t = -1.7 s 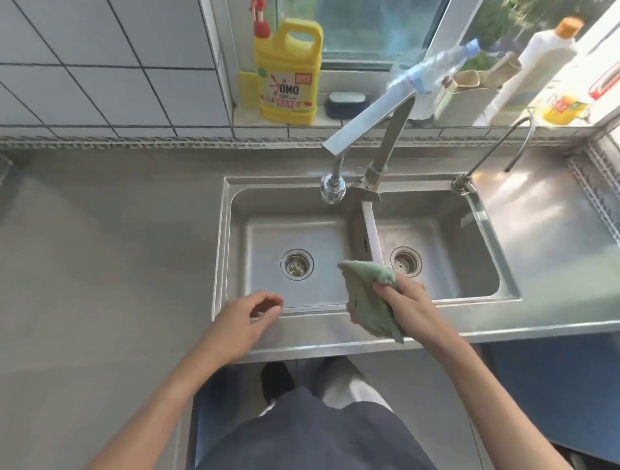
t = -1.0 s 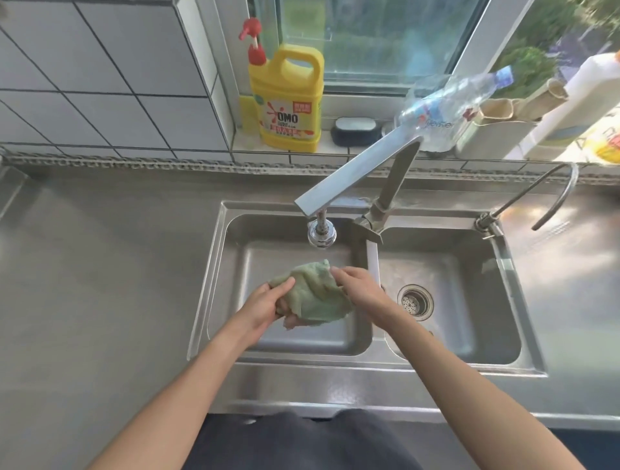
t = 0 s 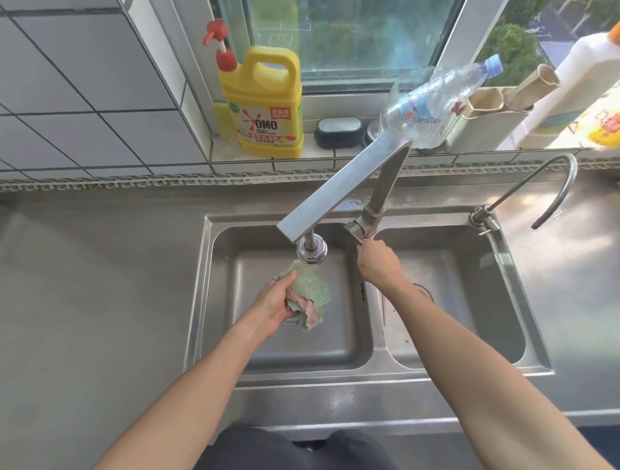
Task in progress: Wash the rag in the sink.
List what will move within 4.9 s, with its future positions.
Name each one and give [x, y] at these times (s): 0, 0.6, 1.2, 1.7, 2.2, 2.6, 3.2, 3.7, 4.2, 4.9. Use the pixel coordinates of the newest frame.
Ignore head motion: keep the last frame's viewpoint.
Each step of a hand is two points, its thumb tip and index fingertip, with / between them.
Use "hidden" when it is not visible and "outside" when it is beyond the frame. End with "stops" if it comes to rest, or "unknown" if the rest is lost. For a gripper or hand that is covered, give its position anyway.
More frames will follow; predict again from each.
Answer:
green and pink rag: [307, 296] [321, 290] [313, 288] [328, 289] [325, 283] [314, 286] stops
left hand: [298, 275]/[302, 277] [308, 263]/[324, 272] [288, 266]/[306, 273] [312, 259]/[317, 269] [309, 261]/[317, 260] [290, 267]/[304, 274] [298, 257]/[299, 262] [308, 250]/[309, 253] [317, 247]/[310, 255] [314, 256]/[323, 260]
right hand: [362, 246]/[367, 255] [343, 258]/[334, 278] [330, 258]/[331, 262] [335, 271]/[333, 277] [339, 263]/[338, 270] [333, 265]/[332, 266] [315, 245]/[306, 249] [310, 249]/[313, 247] [310, 242]/[318, 252] [312, 253]/[316, 254]

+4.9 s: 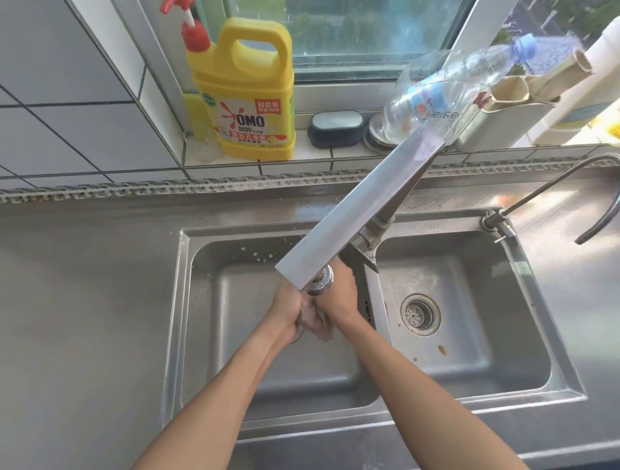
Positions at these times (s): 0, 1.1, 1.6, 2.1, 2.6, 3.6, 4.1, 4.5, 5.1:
green and pink rag: [313, 314] [296, 308] [308, 312] [295, 312] [320, 317] [310, 319] [323, 315] [320, 318] [312, 319]
left hand: [314, 276]/[325, 283] [295, 282]/[296, 273] [295, 272]/[303, 273] [294, 268]/[302, 277] [319, 277]/[321, 282] [310, 277]/[315, 278] [324, 288]/[319, 295] [329, 285]/[326, 291] [327, 275]/[316, 288]
right hand: [310, 272]/[316, 273] [310, 280]/[296, 295] [314, 267]/[286, 288] [300, 286]/[294, 280] [316, 262]/[327, 278] [310, 272]/[305, 281] [328, 258]/[332, 276] [326, 263]/[332, 279] [322, 269]/[326, 287]

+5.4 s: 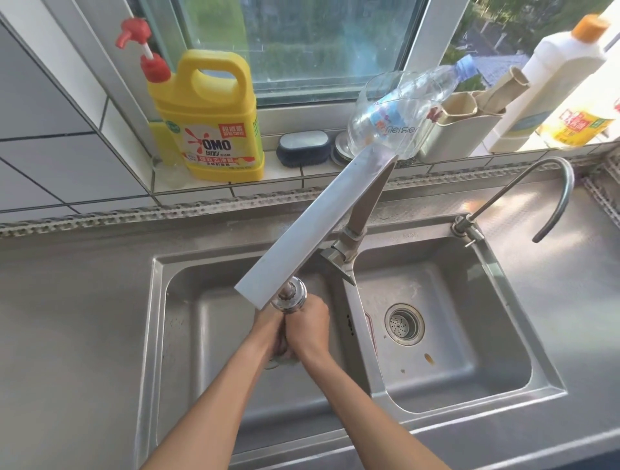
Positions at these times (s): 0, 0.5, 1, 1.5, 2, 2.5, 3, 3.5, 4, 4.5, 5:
green and pink rag: [283, 341] [296, 340] [290, 349] [282, 343] [297, 348] [278, 348] [287, 342] [298, 339] [281, 347] [293, 347] [287, 345]
left hand: [295, 291]/[284, 299] [295, 290]/[294, 298] [299, 297]/[296, 304] [290, 295]/[292, 308] [296, 310]/[299, 321] [285, 296]/[281, 304] [290, 294]/[295, 307] [306, 293]/[311, 305] [289, 299]/[288, 310] [294, 299]/[305, 319] [256, 337]/[259, 348]
right hand: [287, 305]/[286, 313] [293, 285]/[296, 299] [298, 298]/[300, 316] [285, 300]/[288, 308] [301, 294]/[301, 310] [280, 309]/[284, 322] [289, 301]/[295, 311] [307, 281]/[308, 304] [285, 310]/[290, 321] [298, 296]/[303, 310] [282, 311]/[281, 314]

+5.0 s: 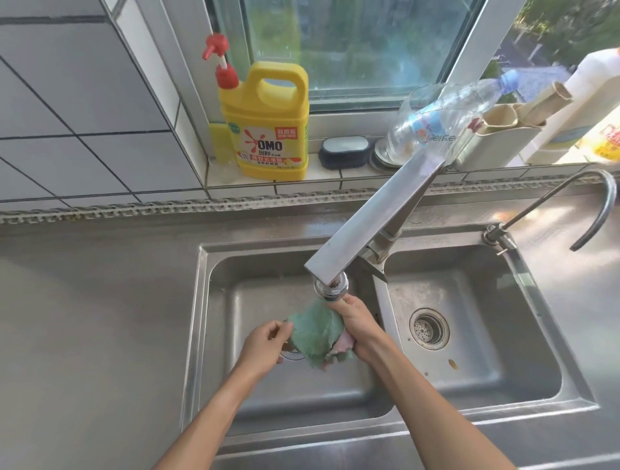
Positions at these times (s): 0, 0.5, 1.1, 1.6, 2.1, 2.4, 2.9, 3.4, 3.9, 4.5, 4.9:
green and pink rag: [321, 334] [328, 330] [301, 316] [317, 313] [334, 327] [321, 330] [333, 324] [329, 321] [325, 333] [315, 335] [311, 336]
left hand: [292, 325]/[294, 335] [321, 318]/[323, 310] [308, 289]/[301, 289] [299, 282]/[322, 291] [339, 286]/[340, 290] [328, 279]/[323, 285] [341, 285]/[339, 290] [339, 278]/[336, 282] [333, 287]/[338, 294] [321, 283]/[327, 293] [315, 284]/[322, 292]
right hand: [319, 301]/[317, 305] [310, 304]/[310, 305] [309, 308]/[303, 315] [327, 286]/[323, 281] [341, 276]/[344, 289] [326, 287]/[328, 289] [338, 269]/[341, 286] [337, 277]/[340, 288] [327, 296]/[329, 300] [320, 297]/[321, 313] [317, 295]/[319, 320]

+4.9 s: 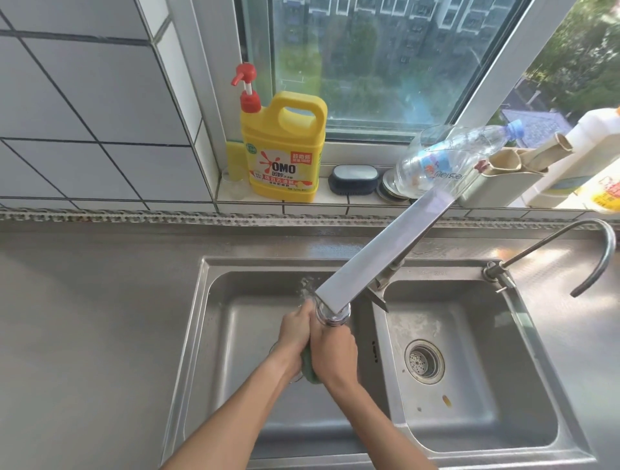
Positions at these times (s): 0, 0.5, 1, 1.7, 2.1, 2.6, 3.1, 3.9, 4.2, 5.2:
green and pink rag: [307, 360] [317, 371] [296, 342] [314, 344] [304, 349] [306, 338] [321, 343] [325, 341] [311, 345] [320, 347]
left hand: [315, 307]/[322, 316] [302, 365]/[313, 334] [296, 331]/[303, 321] [315, 325]/[310, 321] [306, 308]/[311, 317] [315, 308]/[315, 312] [323, 310]/[327, 311] [327, 307]/[332, 308] [324, 309]/[326, 321] [331, 303]/[332, 309]
right hand: [317, 319]/[317, 344] [296, 333]/[296, 348] [319, 321]/[308, 321] [323, 317]/[328, 313] [308, 316]/[311, 338] [311, 320]/[319, 333] [324, 312]/[334, 319] [329, 300]/[333, 311] [317, 321]/[321, 329] [330, 311]/[331, 318]

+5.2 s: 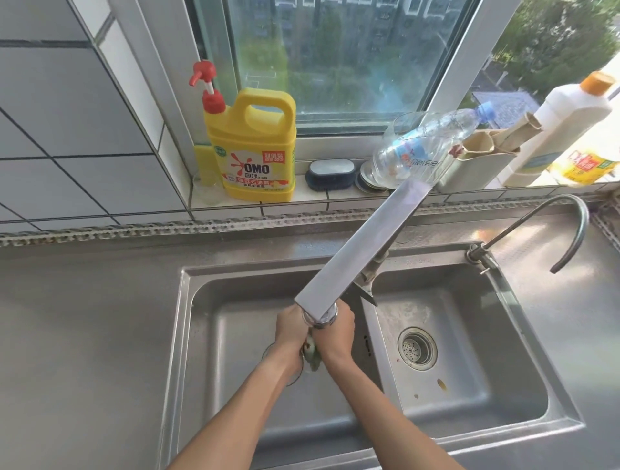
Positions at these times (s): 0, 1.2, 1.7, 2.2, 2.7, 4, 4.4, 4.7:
green and pink rag: [311, 349] [317, 346] [299, 342] [308, 365] [315, 352] [314, 352] [291, 384] [275, 396]
left hand: [319, 302]/[319, 309] [321, 332]/[319, 322] [290, 316]/[297, 323] [319, 320]/[317, 330] [323, 307]/[317, 317] [308, 301]/[308, 327] [275, 333]/[270, 375] [257, 343]/[257, 380]
right hand: [318, 311]/[320, 318] [311, 313]/[306, 314] [309, 318]/[307, 323] [305, 316]/[308, 325] [323, 300]/[321, 318] [334, 308]/[341, 322] [369, 297]/[377, 298] [380, 292]/[387, 306]

